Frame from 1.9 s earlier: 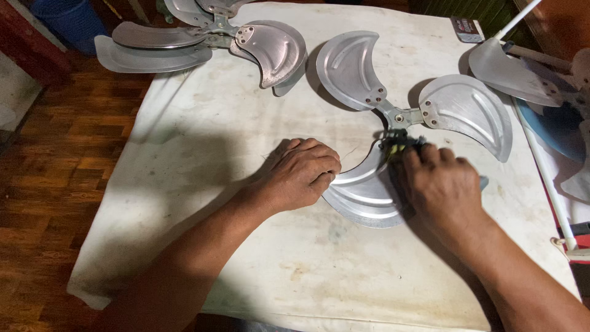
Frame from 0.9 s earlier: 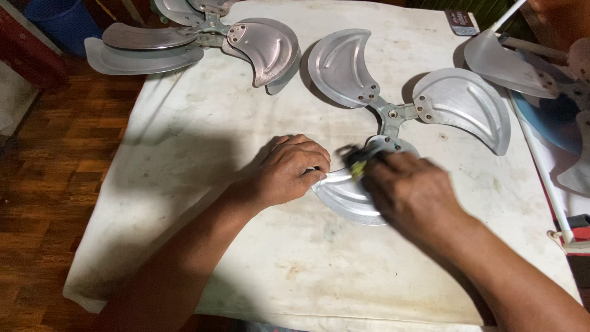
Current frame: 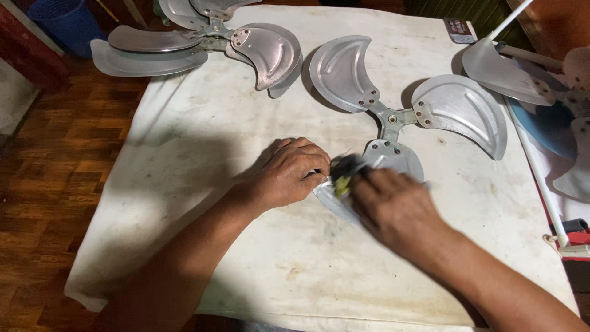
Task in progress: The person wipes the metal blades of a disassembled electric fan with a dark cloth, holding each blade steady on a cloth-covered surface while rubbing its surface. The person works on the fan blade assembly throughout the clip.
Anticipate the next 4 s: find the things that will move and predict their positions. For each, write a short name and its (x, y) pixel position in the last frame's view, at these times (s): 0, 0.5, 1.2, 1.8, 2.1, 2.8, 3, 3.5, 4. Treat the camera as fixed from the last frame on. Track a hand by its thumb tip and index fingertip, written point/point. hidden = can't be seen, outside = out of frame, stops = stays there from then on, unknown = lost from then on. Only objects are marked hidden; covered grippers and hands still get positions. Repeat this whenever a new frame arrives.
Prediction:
dark cloth with yellow patch: (348, 177) (383, 156) (339, 197) (334, 193) (385, 150) (366, 163) (330, 195) (338, 184) (360, 165)
right hand: (354, 203)/(359, 185) (382, 185)/(396, 177) (352, 223)/(356, 207) (351, 221)/(349, 200) (391, 173)/(396, 155) (369, 191)/(374, 176) (349, 222)/(344, 198) (353, 217)/(350, 190) (365, 191)/(370, 173)

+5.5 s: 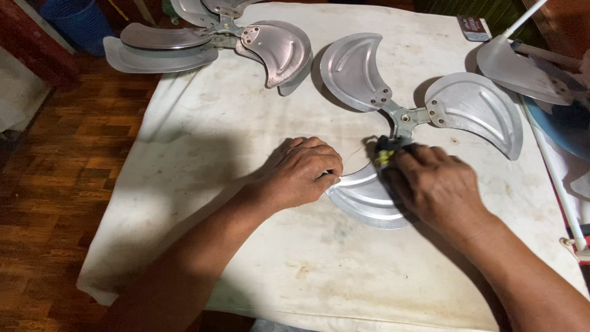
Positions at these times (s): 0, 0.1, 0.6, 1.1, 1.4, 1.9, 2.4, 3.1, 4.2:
dark cloth with yellow patch: (389, 153) (391, 153) (395, 150) (376, 162) (362, 174) (380, 156) (391, 150) (357, 178) (376, 163)
right hand: (391, 178)/(401, 158) (392, 173)/(402, 157) (400, 172)/(405, 154) (384, 188)/(390, 169) (373, 207)/(376, 183) (381, 185)/(391, 168) (396, 177)/(406, 161) (365, 204)/(373, 188) (383, 190)/(388, 176)

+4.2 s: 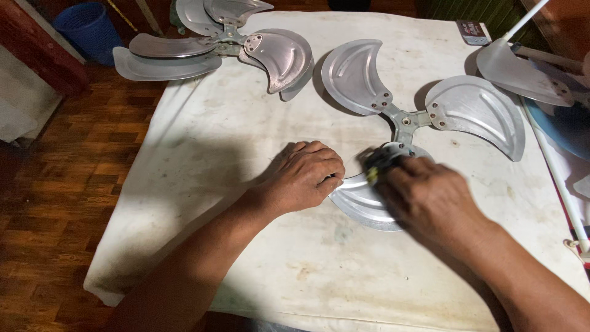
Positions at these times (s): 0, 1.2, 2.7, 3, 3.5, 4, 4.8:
dark cloth with yellow patch: (378, 166) (361, 182) (381, 168) (360, 186) (380, 165) (390, 161) (357, 189)
right hand: (385, 193)/(390, 179) (370, 207)/(373, 191) (389, 190)/(394, 176) (372, 210)/(375, 193) (391, 192)/(393, 176) (398, 179)/(403, 165) (375, 213)/(372, 196)

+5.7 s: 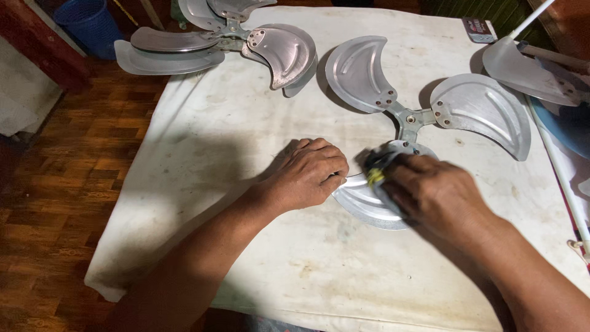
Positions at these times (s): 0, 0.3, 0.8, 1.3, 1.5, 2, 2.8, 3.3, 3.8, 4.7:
dark cloth with yellow patch: (379, 168) (374, 174) (394, 156) (400, 157) (374, 176) (403, 153) (411, 151) (407, 152) (350, 192) (384, 160)
left hand: (341, 179)/(341, 177) (342, 177)/(343, 176) (341, 178)/(342, 177) (341, 178)/(341, 177) (342, 177)/(343, 177) (343, 177)/(343, 176) (345, 179)/(347, 177) (324, 164)/(339, 163) (328, 162)/(337, 160) (331, 159)/(340, 157)
right hand: (392, 193)/(391, 177) (388, 202)/(385, 184) (402, 180)/(404, 163) (405, 175)/(409, 160) (388, 204)/(383, 185) (412, 174)/(417, 159) (419, 173)/(428, 153) (411, 172)/(425, 146) (367, 214)/(367, 196) (387, 186)/(394, 171)

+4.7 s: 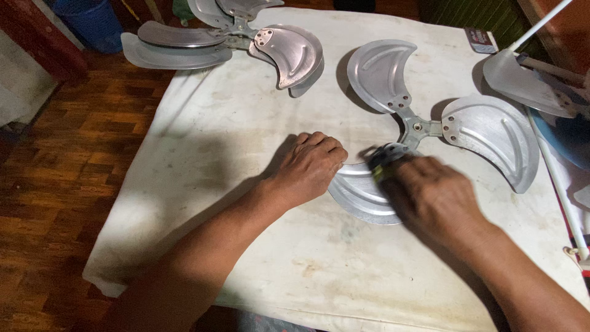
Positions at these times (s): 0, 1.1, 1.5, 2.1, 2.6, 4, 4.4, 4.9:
dark cloth with yellow patch: (385, 163) (411, 163) (392, 163) (391, 165) (366, 181) (404, 157) (365, 179) (407, 153)
right hand: (388, 189)/(395, 175) (418, 180)/(429, 170) (391, 186)/(401, 179) (391, 188)/(399, 181) (375, 205)/(382, 193) (404, 179)/(419, 167) (372, 202)/(378, 187) (411, 166)/(423, 158)

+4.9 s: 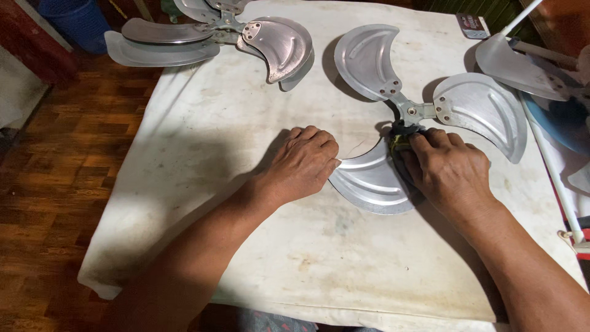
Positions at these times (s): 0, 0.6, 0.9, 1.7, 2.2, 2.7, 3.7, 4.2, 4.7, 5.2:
three-bladed silver metal fan blade assembly: (411, 111) (409, 111) (407, 114) (401, 115) stops
dark cloth with yellow patch: (401, 143) (369, 162) (343, 181) (388, 154) (399, 145) (402, 149) (377, 155) (371, 159) (363, 165) (348, 180)
left hand: (333, 163)/(331, 155) (329, 164)/(327, 158) (323, 162)/(323, 158) (327, 178)/(321, 178) (358, 220)/(359, 208) (347, 159)/(347, 139) (330, 163)/(325, 158) (332, 166)/(330, 158) (337, 168)/(332, 157) (328, 166)/(328, 160)
right hand: (406, 156)/(417, 147) (374, 184)/(382, 168) (355, 207)/(357, 184) (392, 174)/(398, 161) (413, 173)/(418, 149) (413, 170)/(420, 150) (382, 177)/(387, 160) (377, 182)/(380, 163) (373, 187)/(376, 171) (360, 203)/(362, 183)

